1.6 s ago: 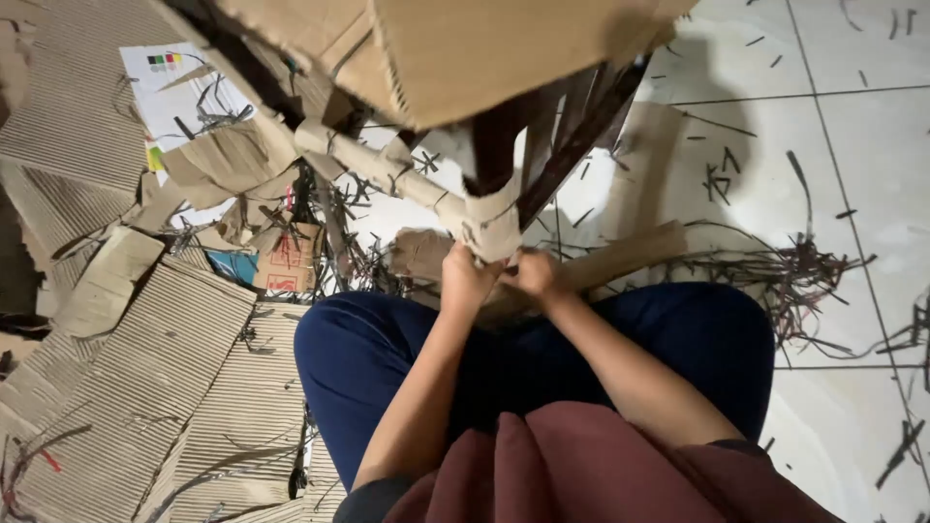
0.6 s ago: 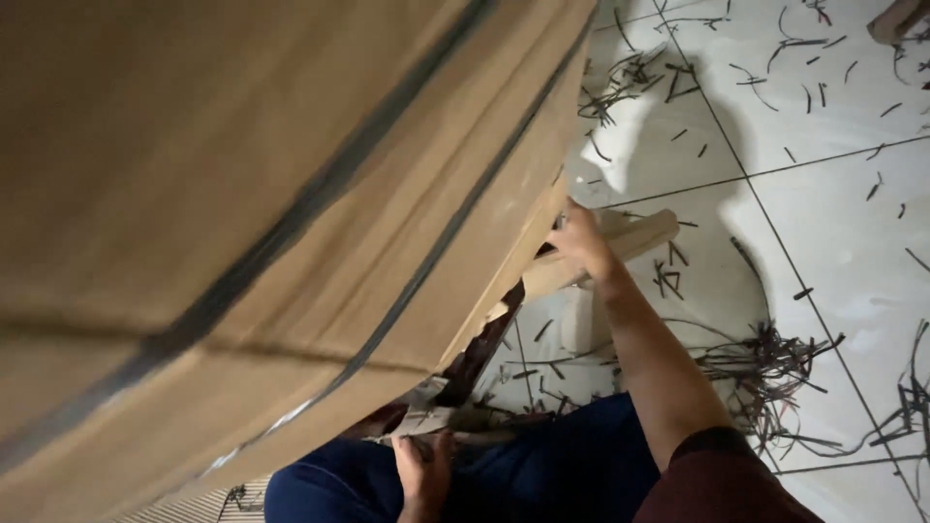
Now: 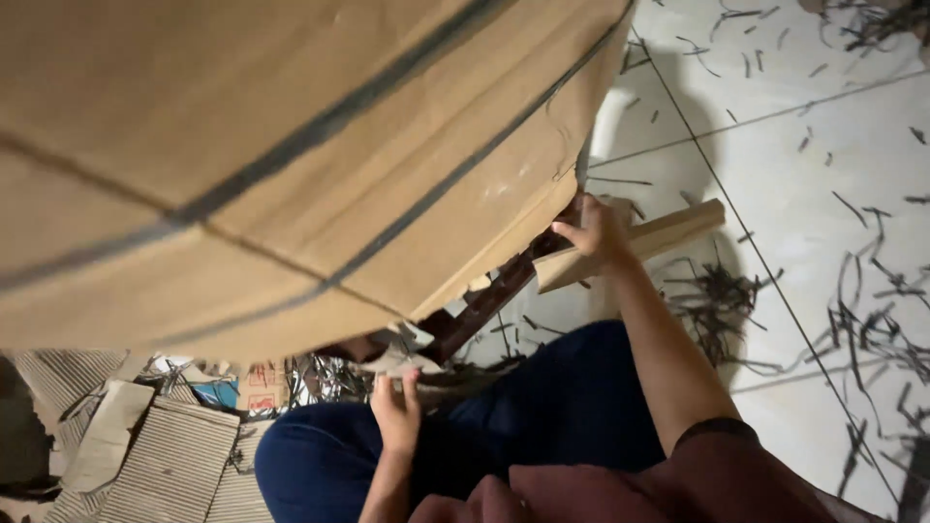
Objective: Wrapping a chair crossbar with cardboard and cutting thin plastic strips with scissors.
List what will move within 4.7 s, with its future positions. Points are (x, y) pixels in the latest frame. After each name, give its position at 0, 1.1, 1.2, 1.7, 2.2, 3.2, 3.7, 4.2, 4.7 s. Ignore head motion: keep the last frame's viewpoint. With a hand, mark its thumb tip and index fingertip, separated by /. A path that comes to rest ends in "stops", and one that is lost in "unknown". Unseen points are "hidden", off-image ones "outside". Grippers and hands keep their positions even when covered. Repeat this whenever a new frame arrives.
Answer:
dark wooden chair wrapped in cardboard: (363, 189) (364, 203) (365, 211) (390, 257) stops
long folded cardboard strip: (628, 244) (559, 354) (550, 377) (497, 365) (501, 355) (498, 351) (516, 334) (478, 338) (473, 323)
black-handled scissors: hidden (464, 378) (464, 378) (464, 378) (445, 364) (434, 428) (442, 441) (443, 466) (443, 418)
left hand: (413, 377)/(405, 383) (263, 286)/(244, 278) (301, 292)/(271, 293) (494, 387)/(476, 348) (467, 375)/(449, 346) (475, 406)/(474, 395) (495, 425)/(494, 434) (477, 450)/(492, 458) (493, 444)/(502, 430)
right hand: (559, 230)/(567, 208) (470, 368)/(508, 352) (460, 377)/(498, 362) (511, 353)/(511, 318) (511, 352)/(521, 351) (520, 345)/(525, 351) (540, 333)/(538, 310) (495, 332)/(510, 318) (491, 337)/(515, 299)

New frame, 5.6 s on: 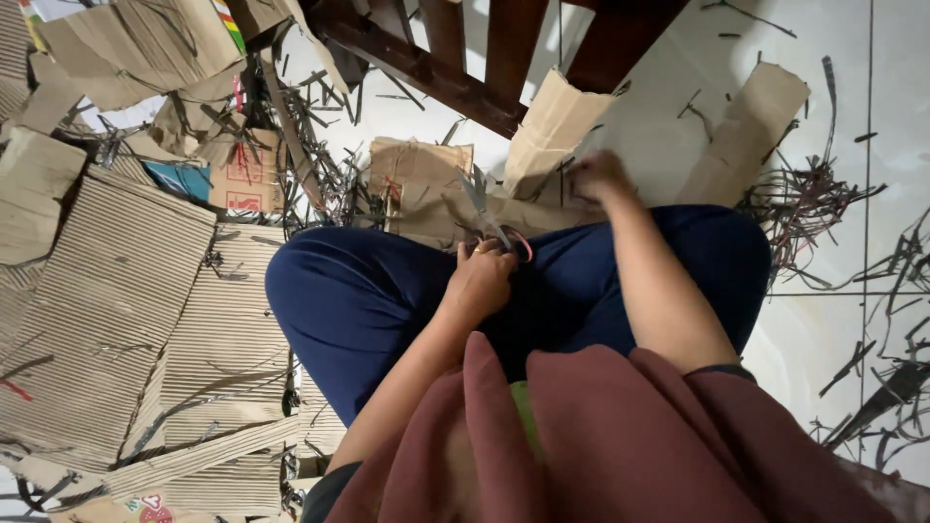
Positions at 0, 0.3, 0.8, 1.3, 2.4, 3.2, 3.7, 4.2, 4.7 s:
black-handled scissors: (494, 230) (494, 230) (487, 214) (474, 227) (516, 302) (530, 293) (559, 277) (567, 260) (679, 221)
long gray plastic strip: (211, 389) (211, 389) (211, 389) (211, 389) (211, 389) (161, 393) (374, 227) (483, 207) (467, 295)
left hand: (501, 282)/(509, 271) (504, 282)/(512, 271) (512, 276)/(520, 265) (462, 271)/(466, 260) (298, 438)/(277, 420) (263, 350)/(264, 329) (498, 307)/(498, 280) (535, 266)/(545, 254) (448, 263)/(451, 258)
right hand: (577, 173)/(579, 175) (615, 170)/(616, 168) (523, 254)/(515, 236) (508, 259)/(521, 237) (509, 334)/(531, 292) (531, 302)/(543, 293) (584, 320)/(575, 310) (549, 293)/(565, 260) (631, 251)/(644, 237)

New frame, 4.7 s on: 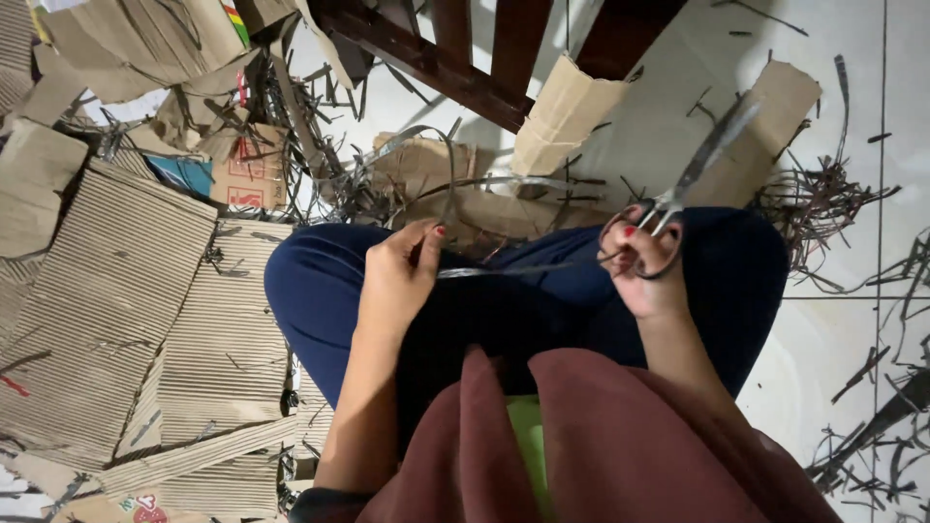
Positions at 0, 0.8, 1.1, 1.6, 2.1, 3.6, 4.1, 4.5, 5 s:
black-handled scissors: (671, 200) (555, 280) (581, 255) (590, 228) (582, 229) (536, 295) (537, 277) (550, 276) (556, 239)
long gray plastic strip: (458, 270) (408, 180) (464, 150) (426, 242) (434, 254) (479, 215) (466, 245) (470, 241) (418, 270)
left hand: (439, 238)/(442, 232) (464, 175)/(486, 198) (476, 203)/(500, 195) (547, 313)/(555, 314) (551, 307)/(567, 262) (471, 217)/(484, 234) (490, 229)/(493, 252) (489, 220)/(488, 255) (526, 270)/(533, 204)
right hand: (623, 230)/(636, 216) (552, 333)/(557, 312) (582, 308)/(586, 282) (558, 283)/(562, 257) (549, 277)/(566, 289) (536, 355)/(535, 318) (558, 322)/(545, 317) (566, 316)/(561, 322) (541, 267)/(546, 255)

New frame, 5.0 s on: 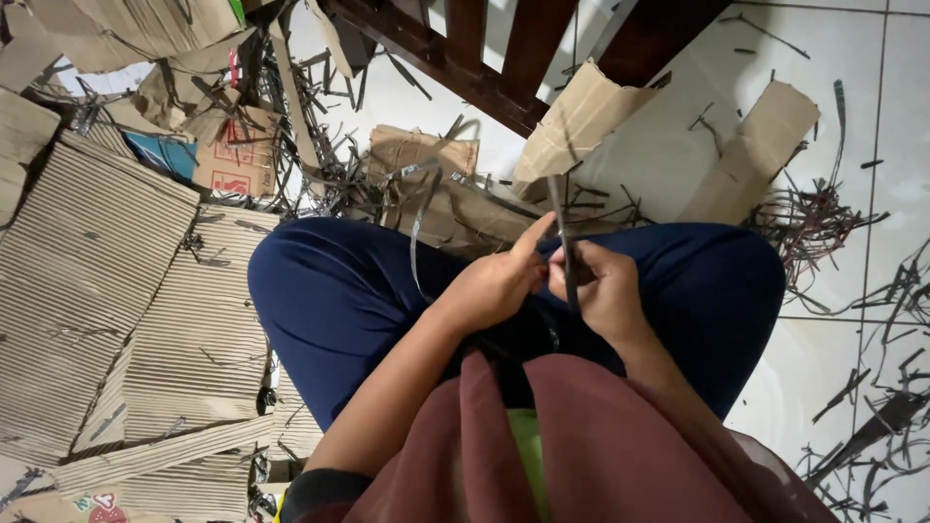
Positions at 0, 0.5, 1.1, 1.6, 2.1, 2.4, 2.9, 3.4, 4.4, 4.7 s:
black-handled scissors: (565, 244) (632, 211) (590, 220) (551, 286) (544, 287) (546, 285) (553, 248) (582, 227) (556, 244) (510, 289)
long gray plastic strip: (421, 269) (483, 239) (491, 266) (471, 244) (471, 251) (470, 254) (389, 267) (395, 273) (385, 258) (365, 252)
left hand: (535, 275)/(546, 209) (501, 242)/(498, 243) (518, 258)/(516, 273) (496, 233)/(498, 253) (504, 248)/(503, 252) (506, 248)/(506, 251) (518, 265)/(526, 244) (520, 275)/(527, 273) (494, 254)/(484, 265) (472, 227)/(475, 215)
right hand: (548, 272)/(554, 260) (645, 237)/(655, 232) (592, 250)/(608, 239) (564, 299)/(568, 320) (554, 344)/(567, 333) (552, 327)/(569, 325) (556, 288)/(563, 283) (602, 236)/(617, 235) (561, 240)/(577, 237) (521, 339)/(526, 322)

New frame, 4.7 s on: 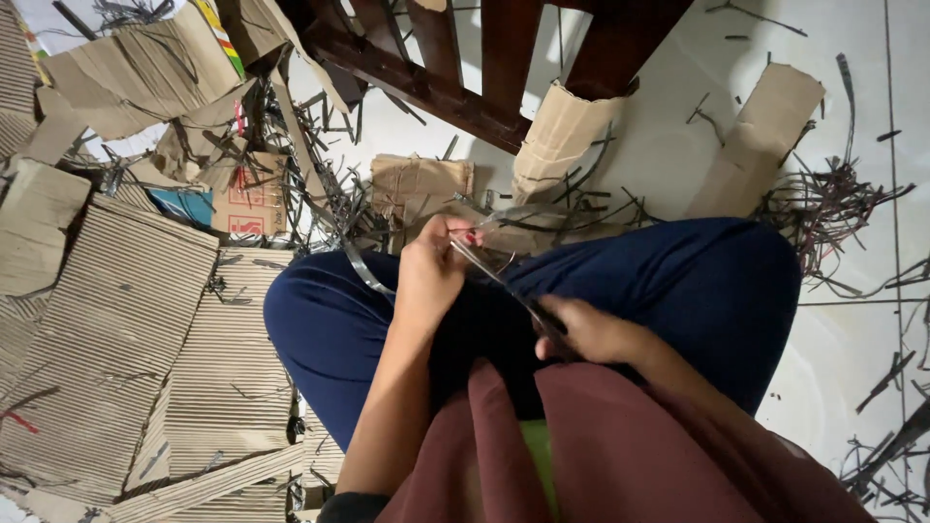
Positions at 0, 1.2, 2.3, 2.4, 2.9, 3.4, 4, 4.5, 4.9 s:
black-handled scissors: (520, 298) (539, 289) (515, 272) (509, 274) (573, 231) (544, 300) (590, 317) (566, 246) (578, 152)
long gray plastic strip: (371, 276) (387, 282) (391, 261) (383, 270) (412, 326) (464, 307) (533, 297) (555, 289) (546, 287)
left hand: (472, 242)/(473, 230) (495, 249)/(460, 238) (501, 287)/(489, 290) (490, 303)/(484, 304) (495, 309)/(489, 308) (477, 298)/(474, 298) (537, 291)/(547, 296) (551, 302)/(554, 309) (505, 314)/(510, 333)
right hand: (536, 347)/(540, 329) (543, 334)/(569, 341) (537, 280)/(565, 276) (540, 287)/(560, 268) (596, 237)/(612, 237) (568, 333)/(587, 326) (605, 369)/(611, 354) (572, 289)/(575, 269) (588, 189)/(596, 172)

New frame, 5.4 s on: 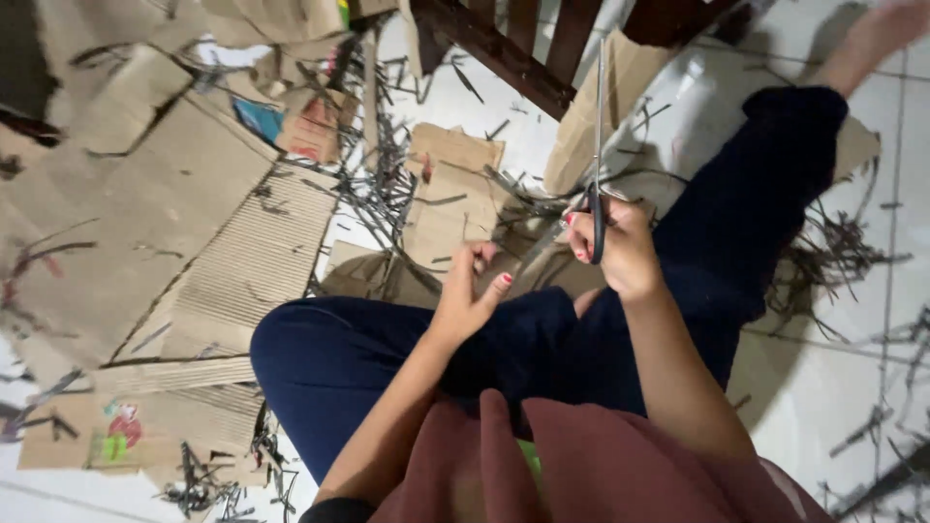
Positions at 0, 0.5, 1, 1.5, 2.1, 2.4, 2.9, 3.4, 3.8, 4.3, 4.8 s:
black-handled scissors: (597, 189) (590, 213) (524, 323) (529, 315) (533, 273) (538, 269) (568, 249) (608, 243) (526, 302) (515, 316) (515, 316)
long gray plastic strip: (530, 254) (490, 238) (490, 256) (500, 263) (523, 304) (523, 295) (529, 268) (474, 201) (494, 254) (512, 218) (528, 233)
left hand: (511, 275)/(495, 255) (472, 253)/(481, 255) (484, 264)/(481, 259) (493, 267)/(463, 226) (527, 315)/(508, 246) (513, 301)/(501, 226) (488, 277)/(490, 281) (463, 239)/(472, 228) (491, 246)/(492, 242) (508, 273)/(509, 262) (524, 284)/(529, 274)
right hand: (570, 216)/(574, 220) (571, 246)/(562, 234) (521, 346)/(520, 343) (537, 343)/(532, 353) (528, 304)/(531, 297) (536, 303)/(532, 291) (563, 267)/(567, 259) (601, 256)/(603, 255) (545, 312)/(551, 305) (545, 276)/(537, 273) (534, 279)/(535, 283)

